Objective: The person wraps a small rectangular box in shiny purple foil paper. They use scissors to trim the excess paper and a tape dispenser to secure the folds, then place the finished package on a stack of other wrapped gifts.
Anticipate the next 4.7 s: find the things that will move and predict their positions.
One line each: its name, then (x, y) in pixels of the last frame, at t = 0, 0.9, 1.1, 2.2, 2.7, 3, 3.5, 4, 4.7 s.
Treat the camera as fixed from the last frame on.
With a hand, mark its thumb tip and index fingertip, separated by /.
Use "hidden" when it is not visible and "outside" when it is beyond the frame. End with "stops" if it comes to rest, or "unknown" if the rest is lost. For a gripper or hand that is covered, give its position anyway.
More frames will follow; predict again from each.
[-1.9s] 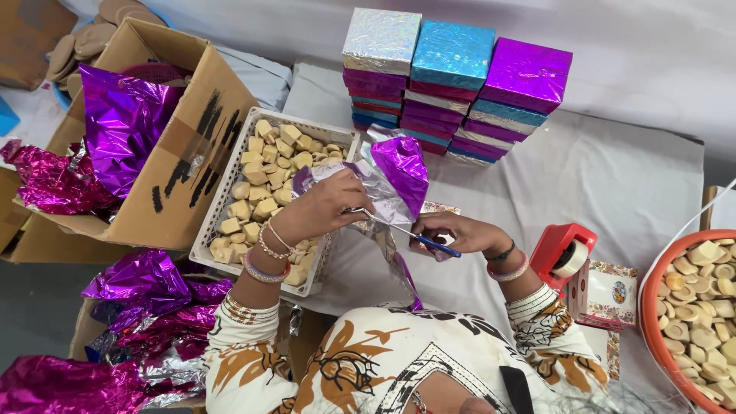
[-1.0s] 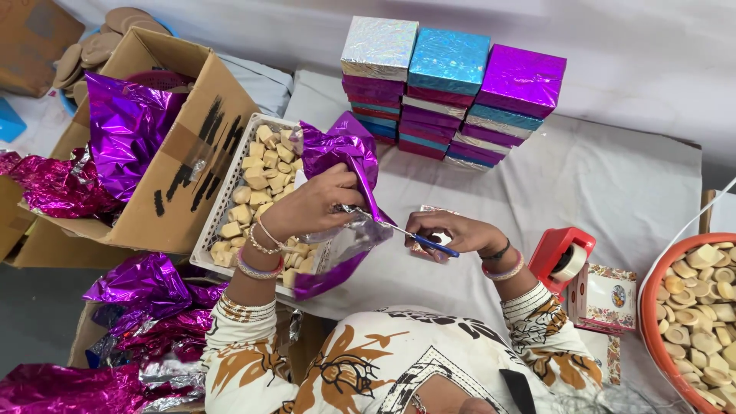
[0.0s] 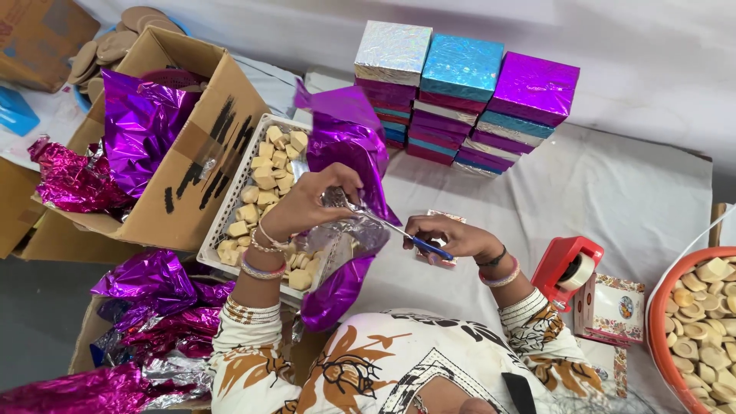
blue-handled scissors: (411, 238) (402, 237) (402, 237) (436, 227) (494, 262) (510, 250) stops
purple and silver foil sheet: (348, 178) (342, 187) (341, 186) (339, 176) (370, 202) (404, 212) (447, 205) (444, 211) (458, 225)
purple foil offcut: hidden hidden hidden hidden (390, 280) (406, 288) (384, 271) (230, 300) hidden
left hand: (354, 217)/(357, 186) (369, 225)/(363, 165) (369, 221)/(361, 158) (399, 233)/(405, 171) (424, 239)/(429, 233) (447, 270)/(452, 268) (359, 283)/(362, 273) (247, 317)/(247, 316) (265, 299)/(277, 307)
right hand: (426, 262)/(409, 246) (420, 266)/(397, 247) (414, 264)/(399, 244) (438, 260)/(425, 239) (494, 267)/(494, 255) (432, 232)/(437, 207) (472, 214)/(473, 204) (472, 220)/(474, 212) (483, 244)/(489, 232)

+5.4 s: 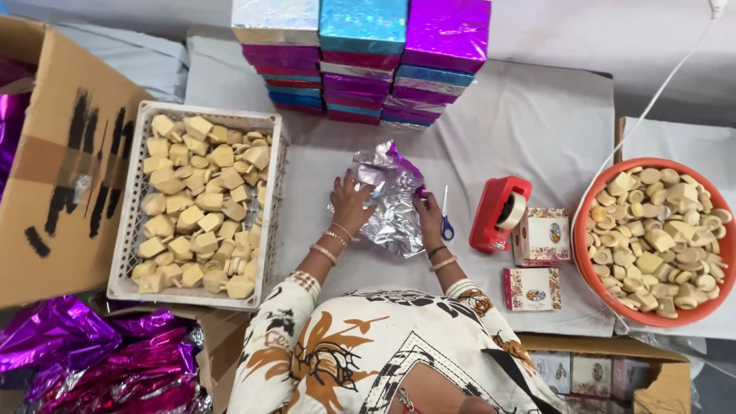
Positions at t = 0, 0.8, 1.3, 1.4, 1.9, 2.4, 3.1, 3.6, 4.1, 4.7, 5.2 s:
purple and silver foil sheet: (389, 198) (373, 179) (399, 230) (411, 229) (365, 211) (337, 206) (359, 219) (366, 183) (369, 188) (373, 218) (373, 160)
left hand: (371, 209)/(374, 186) (375, 240)/(368, 207) (402, 242)/(411, 231) (406, 232)/(414, 230) (344, 209)/(355, 211) (352, 217)/(347, 200) (324, 216)/(328, 209) (311, 177)/(308, 181) (306, 187)/(304, 194) (306, 206)/(310, 210) (302, 180)/(306, 175)
right hand: (415, 198)/(414, 196) (415, 190)/(423, 177) (447, 186)/(418, 180) (447, 187)/(418, 181) (450, 216)/(431, 214) (394, 201)/(372, 179) (385, 208)/(383, 204) (433, 195)/(434, 192) (434, 191)/(432, 191) (443, 199)/(439, 198) (456, 186)/(453, 181)

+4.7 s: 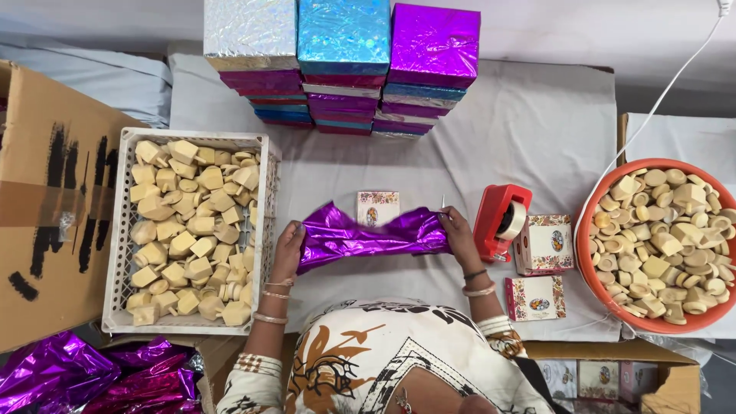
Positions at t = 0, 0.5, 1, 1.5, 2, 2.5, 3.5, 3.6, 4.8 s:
purple and silver foil sheet: (370, 236) (367, 178) (372, 206) (372, 217) (360, 226) (359, 211) (356, 213) (359, 214) (347, 214)
small floral printed box: (378, 209) (378, 209) (378, 209) (378, 209) (378, 209) (400, 214) (427, 220) (452, 212) (371, 219)
left hand: (303, 227)/(306, 231) (296, 203)/(299, 198) (321, 209)/(328, 211) (346, 227)/(342, 230) (390, 244)/(390, 218) (392, 257)/(397, 219) (394, 261)/(398, 218) (395, 261)/(397, 218) (402, 297)/(410, 285)
right hand: (441, 213)/(437, 212) (454, 199)/(451, 195) (439, 240)/(429, 234) (435, 250)/(424, 245) (419, 239)/(426, 225) (426, 188)/(422, 184) (437, 208)/(445, 203) (465, 203)/(479, 196) (397, 239)/(386, 224)

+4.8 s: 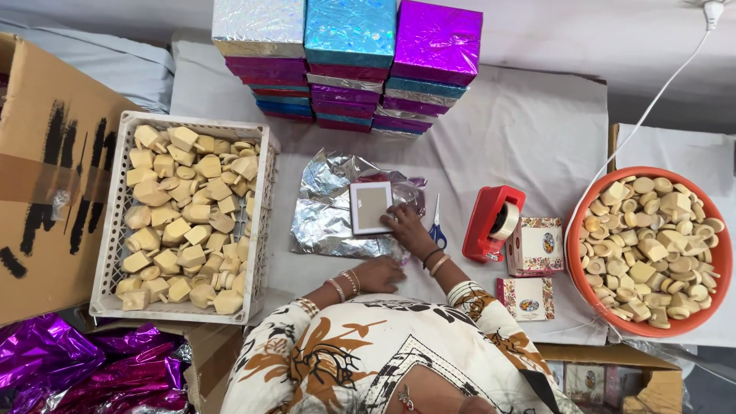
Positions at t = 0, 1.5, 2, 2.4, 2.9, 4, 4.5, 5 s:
purple and silver foil sheet: (343, 207) (347, 203) (349, 205) (350, 206) (348, 206) (362, 198) (372, 195) (373, 202)
small floral printed box: (371, 207) (376, 204) (363, 201) (362, 206) (358, 207) (380, 191) (389, 187) (390, 177)
left hand: (396, 291)/(404, 279) (374, 233)/(381, 207) (386, 252)/(381, 234) (397, 261)/(392, 243) (399, 278)/(400, 268) (396, 166)/(398, 149) (391, 133)/(385, 137) (380, 162)/(393, 167)
right hand: (392, 233)/(382, 218) (398, 228)/(387, 191) (382, 213)/(372, 183) (387, 205)/(372, 185) (378, 211)/(364, 186) (381, 230)/(374, 211) stops

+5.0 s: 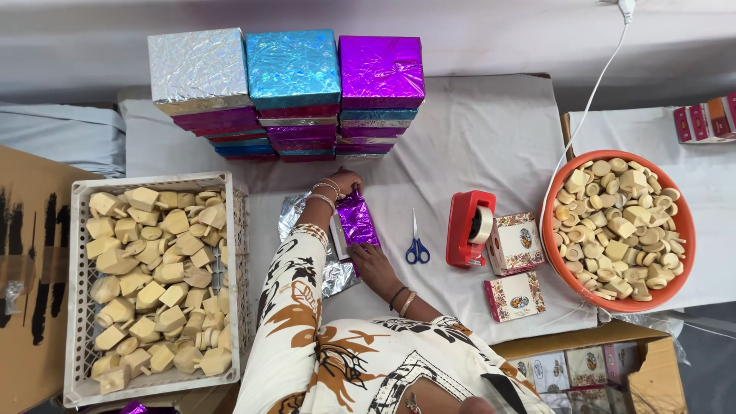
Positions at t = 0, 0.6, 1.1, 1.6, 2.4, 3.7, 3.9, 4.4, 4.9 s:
left hand: (347, 190)/(361, 193) (360, 198)/(364, 195) (360, 183)/(364, 187) (355, 177)/(358, 173) (359, 168)/(362, 161) (337, 247)/(347, 235) (338, 250)/(348, 237) (338, 252)/(348, 236) (360, 248)/(349, 224)

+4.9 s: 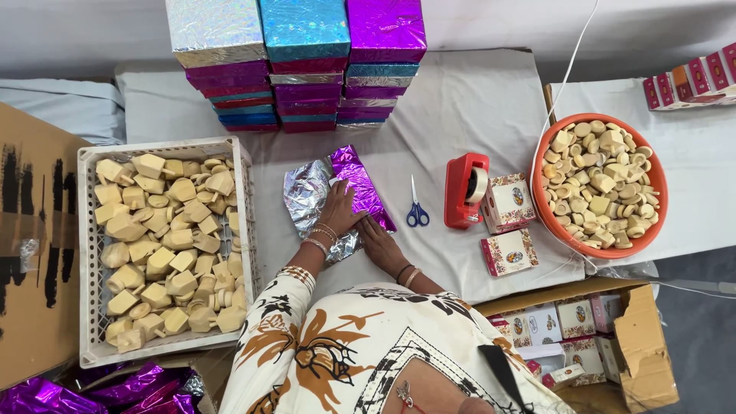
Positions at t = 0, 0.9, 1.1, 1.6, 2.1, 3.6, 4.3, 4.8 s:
right hand: (365, 243)/(357, 220) (366, 250)/(366, 229) (422, 229)/(424, 222) (485, 208)/(485, 211) (487, 213)/(485, 211) (477, 222)/(479, 221) (396, 217)/(398, 212) (361, 206)/(363, 205)

